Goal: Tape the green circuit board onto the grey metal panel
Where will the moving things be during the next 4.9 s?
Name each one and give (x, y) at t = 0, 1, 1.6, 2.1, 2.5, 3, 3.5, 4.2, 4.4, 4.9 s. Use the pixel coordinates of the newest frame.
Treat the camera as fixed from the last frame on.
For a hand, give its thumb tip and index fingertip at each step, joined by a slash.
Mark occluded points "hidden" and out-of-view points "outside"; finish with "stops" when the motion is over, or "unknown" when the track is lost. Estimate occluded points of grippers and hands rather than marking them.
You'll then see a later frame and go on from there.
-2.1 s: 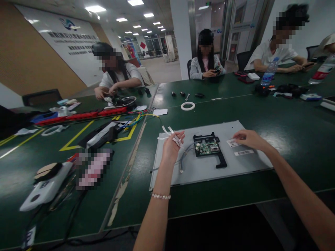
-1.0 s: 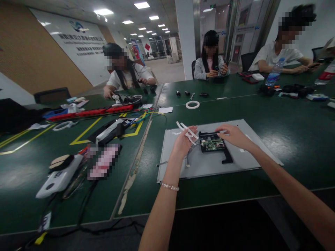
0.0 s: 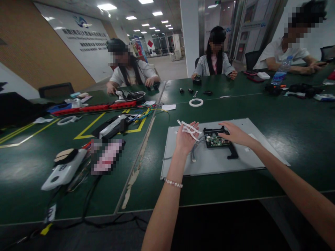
white tape strip: (184, 127) (189, 125) (190, 125) (183, 126) (181, 127) (181, 127) (179, 126) stops
white tape strip: (191, 127) (195, 126) (195, 125) (190, 126) (189, 127) (188, 126) (186, 125) stops
left hand: (185, 123)/(195, 122) (196, 125)/(201, 123) (198, 126)/(202, 124) (192, 125)/(194, 123) (191, 126)/(192, 124) (190, 126)/(191, 122) stops
right hand: (219, 133)/(217, 124) (200, 128)/(201, 129) (202, 129)/(200, 130) (220, 135)/(220, 124) (220, 138)/(219, 127) (221, 139)/(219, 130) (216, 140)/(213, 131) (194, 174)/(186, 163) (193, 175)/(185, 164) (194, 176)/(185, 166)

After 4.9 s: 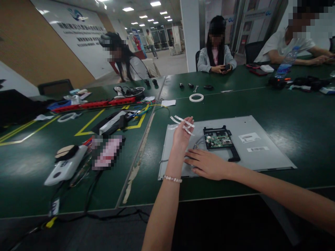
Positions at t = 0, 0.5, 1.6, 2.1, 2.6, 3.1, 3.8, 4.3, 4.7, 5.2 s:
white tape strip: (188, 130) (191, 130) (226, 122) (226, 128) stops
white tape strip: (176, 121) (180, 121) (200, 123) hidden hidden hidden hidden hidden hidden hidden
white tape strip: (184, 121) (188, 121) (205, 116) (222, 118) hidden hidden hidden hidden hidden hidden
left hand: (187, 121)/(188, 117) (188, 120)/(192, 116) (201, 122)/(204, 121) (218, 122)/(218, 123) (222, 128)/(220, 130) stops
right hand: (193, 171)/(184, 162) (198, 156)/(190, 151) (232, 123)/(231, 124) (231, 129)/(230, 128) (230, 130)/(229, 129) (233, 133)/(231, 131) (230, 134)/(230, 133) (231, 132)/(229, 130) (230, 135)/(229, 135) (233, 137)/(231, 138)

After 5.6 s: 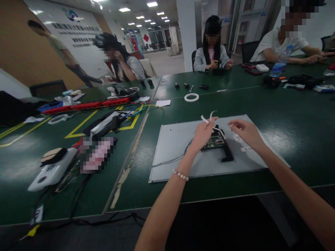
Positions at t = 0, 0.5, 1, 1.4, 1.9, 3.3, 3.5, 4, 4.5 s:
white tape strip: (206, 121) (210, 124) (211, 123) (214, 129) (206, 125) (198, 130) stops
white tape strip: (212, 115) (218, 120) (218, 121) (221, 119) (224, 118) (197, 122) (196, 123) (196, 126) (196, 126)
left hand: (214, 121)/(219, 118) (223, 124)/(232, 121) (219, 124)/(219, 121) (214, 132)/(216, 129) (202, 126)/(204, 127) (198, 130)/(197, 133) (198, 131)/(197, 133) (195, 135)/(196, 136) (195, 135)/(196, 138)
right hand: (230, 128)/(227, 126) (222, 131)/(218, 133) (223, 130)/(220, 133) (223, 130)/(222, 132) (227, 127)/(224, 128) (204, 128)/(203, 131) (203, 130)/(202, 132) stops

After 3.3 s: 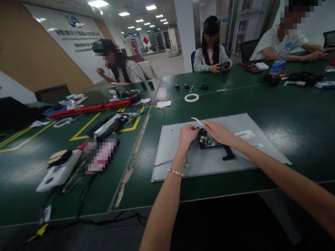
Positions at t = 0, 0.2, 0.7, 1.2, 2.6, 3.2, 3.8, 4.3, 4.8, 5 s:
white tape strip: (198, 121) (196, 122) (197, 125) (196, 125) (197, 125) (198, 126) (198, 125) (198, 124) (212, 104) (222, 110)
left hand: (199, 129)/(198, 132) (199, 130)/(197, 132) (196, 134)/(197, 135) (196, 134)/(197, 136) (195, 132)/(195, 134) (195, 131)/(195, 135) (195, 132)/(195, 134) (192, 134)/(192, 136) (192, 130)/(191, 133) (191, 124)/(192, 126)
right hand: (204, 127)/(204, 130) (204, 129)/(203, 131) (203, 130)/(202, 131) (204, 130)/(202, 132) (204, 131)/(202, 132) (205, 131)/(202, 132) (204, 131)/(202, 132) (205, 129)/(204, 131) (217, 114)/(215, 116) (230, 120)/(226, 119)

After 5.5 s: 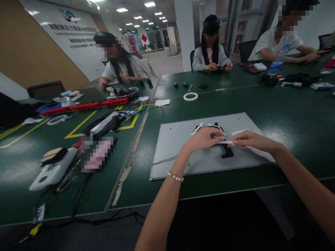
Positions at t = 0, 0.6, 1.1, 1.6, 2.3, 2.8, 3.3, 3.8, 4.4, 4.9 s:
left hand: (223, 138)/(224, 139) (219, 144)/(220, 147) (223, 147)/(234, 147) (223, 148)/(233, 149) (222, 149)/(233, 145) (222, 148)/(232, 146) (222, 149)/(230, 147) (222, 148)/(229, 145) (216, 150)/(214, 153) (193, 138)/(194, 141)
right hand: (234, 144)/(229, 148) (232, 143)/(231, 145) (233, 144)/(230, 145) (233, 145)/(230, 146) (231, 145)/(229, 146) (233, 142)/(232, 143) (237, 132)/(234, 131) (232, 141)/(232, 145) (235, 140)/(236, 144) (238, 132)/(238, 135)

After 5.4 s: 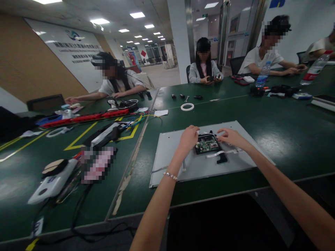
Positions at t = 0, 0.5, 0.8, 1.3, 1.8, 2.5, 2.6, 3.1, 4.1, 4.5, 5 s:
left hand: (195, 133)/(200, 131) (206, 136)/(209, 134) (205, 138)/(209, 134) (205, 138)/(208, 135) (204, 139)/(210, 133) (204, 139)/(210, 134) (204, 139)/(210, 134) (204, 139)/(210, 133) (191, 133)/(196, 128) (202, 136)/(207, 135) (197, 135)/(201, 134)
right hand: (217, 138)/(217, 134) (216, 136)/(217, 137) (214, 136)/(215, 136) (218, 135)/(218, 136) (220, 136)/(219, 136) (225, 137)/(223, 136) (224, 136)/(222, 136) (222, 140)/(218, 137) (230, 158)/(222, 143) (221, 171)/(215, 159) (211, 176)/(206, 162)

